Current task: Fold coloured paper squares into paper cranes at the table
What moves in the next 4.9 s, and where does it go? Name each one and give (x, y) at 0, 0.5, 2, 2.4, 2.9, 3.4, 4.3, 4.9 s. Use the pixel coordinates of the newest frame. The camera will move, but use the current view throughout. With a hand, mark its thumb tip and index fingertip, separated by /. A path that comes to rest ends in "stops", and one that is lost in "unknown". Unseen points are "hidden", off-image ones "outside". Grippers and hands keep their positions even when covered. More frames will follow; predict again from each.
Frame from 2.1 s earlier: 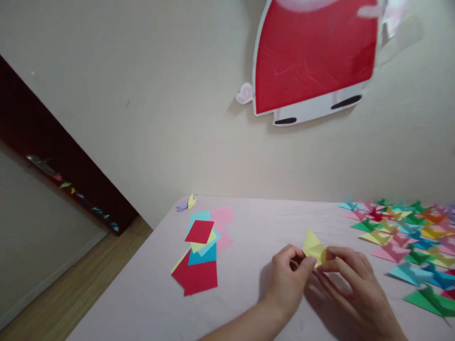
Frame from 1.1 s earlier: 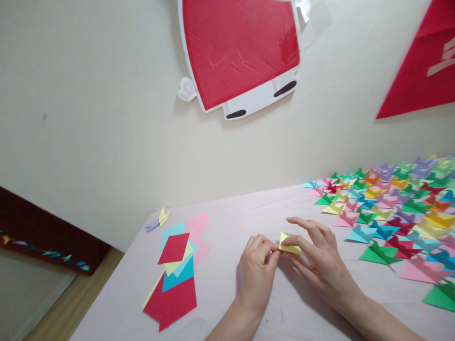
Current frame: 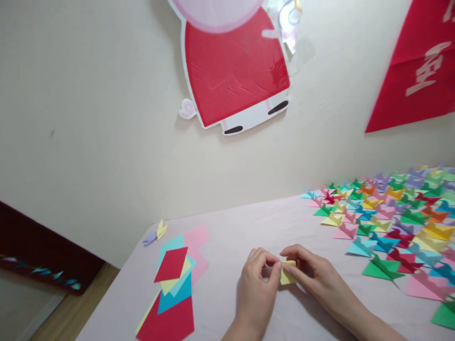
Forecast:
yellow folded origami paper: (287, 272) (285, 265) (297, 291) (287, 310) (292, 314) (294, 302) (287, 296) (287, 296)
left hand: (278, 265)/(280, 271) (283, 263)/(283, 272) (287, 288)/(291, 309) outside/(289, 319) outside/(288, 326) outside/(293, 302) outside/(290, 315) outside/(294, 316)
right hand: (284, 264)/(282, 261) (287, 259)/(289, 269) (292, 275)/(293, 288) (282, 306)/(284, 309) (289, 291)/(286, 290) (313, 320)/(302, 313) (291, 290)/(298, 301) (290, 287)/(295, 298)

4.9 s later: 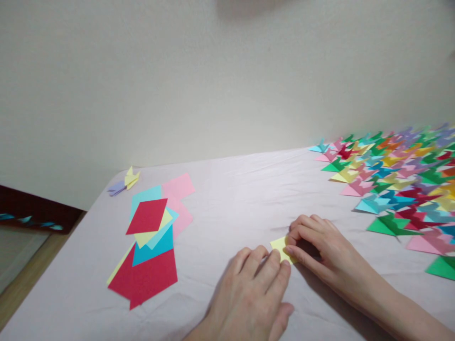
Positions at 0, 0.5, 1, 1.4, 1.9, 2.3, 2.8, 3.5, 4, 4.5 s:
yellow folded origami paper: (282, 250) (282, 249) (283, 249) (285, 250) (287, 259) (288, 267) (287, 262) (286, 257) (287, 262) (286, 263)
left hand: (293, 307)/(289, 267) (294, 307)/(288, 267) (295, 305)/(289, 264) (292, 305)/(289, 270) (294, 306)/(295, 270) (287, 286)/(291, 272) (288, 287)/(288, 270) (282, 270)/(286, 277) (279, 269)/(286, 277) (281, 276)/(286, 276)
right hand: (288, 242)/(292, 252) (287, 240)/(290, 250) (295, 252)/(290, 244) (301, 239)/(291, 239) (311, 267)/(301, 272) (303, 267)/(291, 274) (300, 260)/(292, 270) (296, 266)/(292, 271) (298, 269)/(293, 271) (295, 270)/(290, 271)

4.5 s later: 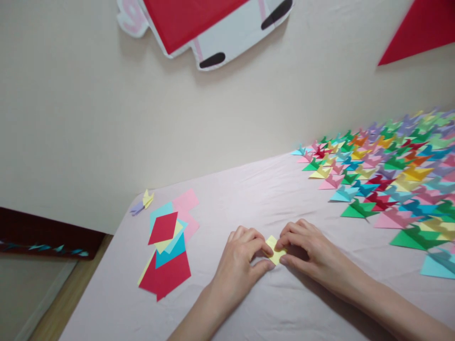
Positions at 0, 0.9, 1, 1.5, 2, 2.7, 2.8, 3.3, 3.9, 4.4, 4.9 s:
left hand: (272, 261)/(274, 260) (262, 257)/(266, 258) (264, 255)/(267, 257) (262, 251)/(267, 251) (265, 253)/(269, 249) (266, 252)/(272, 246) (265, 252)/(272, 246) (266, 256)/(272, 247) (253, 265)/(270, 247) (262, 261)/(271, 250) (282, 250)/(277, 251)
right hand: (283, 255)/(278, 256) (278, 250)/(280, 258) (277, 249)/(281, 257) (278, 244)/(281, 254) (279, 247)/(284, 255) (278, 249)/(279, 253) (281, 249)/(278, 252) (280, 249)/(277, 251) (281, 247)/(276, 252) (285, 247)/(279, 249) (284, 255)/(281, 244)

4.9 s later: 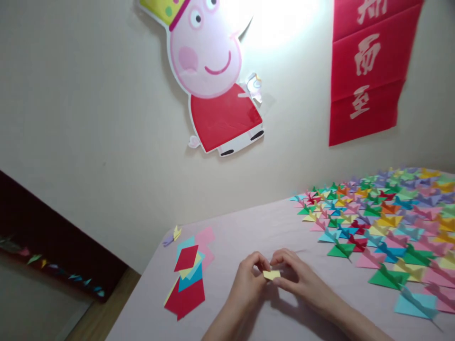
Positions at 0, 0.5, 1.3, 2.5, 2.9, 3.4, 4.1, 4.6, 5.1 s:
yellow folded origami paper: (271, 275) (280, 281) (280, 282) (283, 280) (282, 281) (289, 273) (284, 285) (280, 287) (277, 283)
left hand: (273, 276)/(269, 275) (271, 289)/(281, 285) (279, 311)/(283, 295) (285, 316)/(286, 290) (280, 312)/(286, 296) (282, 304)/(294, 280) (285, 297)/(286, 289) (282, 299)/(281, 293) (270, 287)/(273, 289)
right hand: (272, 278)/(273, 270) (288, 280)/(286, 292) (284, 279)/(288, 285) (292, 284)/(284, 277) (299, 281)/(284, 274) (303, 272)/(299, 281) (294, 290)/(286, 290) (288, 289)/(281, 293) (284, 280)/(285, 289)

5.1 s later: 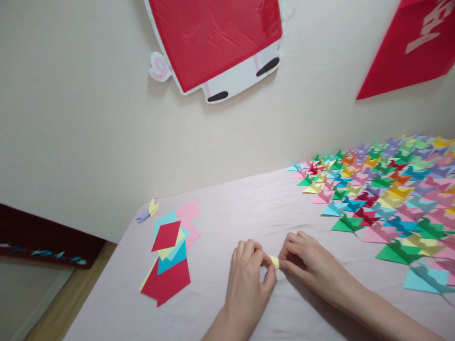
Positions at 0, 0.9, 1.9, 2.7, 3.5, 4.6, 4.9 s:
yellow folded origami paper: (274, 262) (274, 263) (271, 266) (271, 253) (267, 244) (268, 254) (271, 250)
left hand: (266, 266)/(271, 270) (265, 267)/(271, 263) (269, 270)/(271, 265) (264, 263)/(270, 257) (255, 256)/(264, 246) (264, 254)/(262, 254) (265, 254)/(269, 256)
right hand: (282, 259)/(283, 267) (287, 259)/(282, 260) (283, 260)/(277, 261) (279, 252)/(277, 256) (272, 245)/(274, 253) (271, 256)/(274, 259) (270, 254)/(272, 252)

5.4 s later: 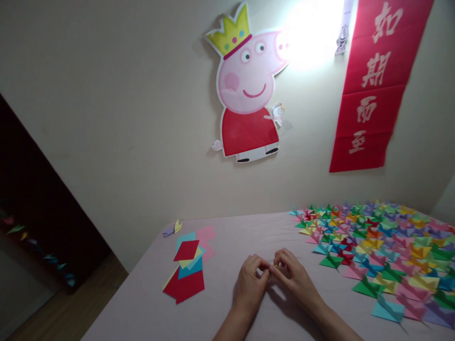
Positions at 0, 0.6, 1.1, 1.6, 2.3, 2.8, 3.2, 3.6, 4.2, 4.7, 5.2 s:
yellow folded origami paper: (270, 266) (272, 271) (270, 271) (268, 270) (273, 269) (269, 268) (271, 270) (270, 270) (266, 270) (265, 271) (264, 255)
left hand: (267, 269)/(271, 273) (267, 267)/(268, 270) (262, 275)/(270, 273) (265, 276)/(271, 273) (266, 265)/(269, 269) (264, 262)/(265, 265) (264, 261)/(267, 264) (264, 260)/(266, 264) (263, 259)/(267, 260) (264, 258)/(267, 264) (266, 251)/(262, 248)
right hand: (272, 265)/(277, 271) (275, 266)/(277, 271) (281, 274)/(273, 276) (277, 269)/(273, 274) (279, 264)/(277, 269) (275, 263)/(274, 264) (276, 265)/(272, 267) (276, 263)/(272, 267) (271, 262)/(270, 263) (271, 263)/(271, 266) (271, 253)/(273, 259)

